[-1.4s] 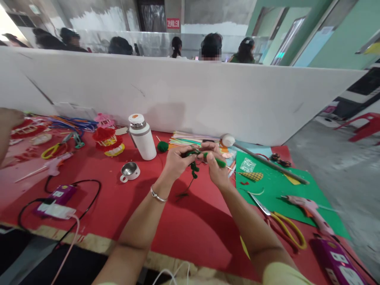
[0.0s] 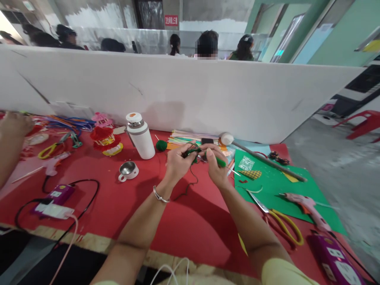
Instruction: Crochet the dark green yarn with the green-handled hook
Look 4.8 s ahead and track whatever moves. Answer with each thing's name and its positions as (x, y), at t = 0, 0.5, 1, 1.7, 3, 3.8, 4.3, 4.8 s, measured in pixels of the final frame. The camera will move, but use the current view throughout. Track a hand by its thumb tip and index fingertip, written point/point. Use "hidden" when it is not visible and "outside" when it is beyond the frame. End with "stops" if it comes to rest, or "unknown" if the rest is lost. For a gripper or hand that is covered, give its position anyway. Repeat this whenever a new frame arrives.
dark green crocheted yarn piece: (195, 154) (192, 166) (190, 168) (193, 159) (192, 168) (194, 166) (191, 163) (194, 159)
left hand: (198, 153)/(198, 147) (197, 157)/(198, 154) (196, 156)/(197, 154) (194, 153)/(196, 153) (193, 161)/(194, 157) (198, 153)/(198, 148) (198, 151)/(197, 148) (197, 149)/(195, 146)
right hand: (208, 150)/(199, 155) (211, 147)/(204, 153) (210, 150)/(204, 157) (208, 152)/(202, 161) (205, 161)/(199, 166) (209, 149)/(198, 158) (208, 147)/(199, 157) (208, 151)/(197, 153)

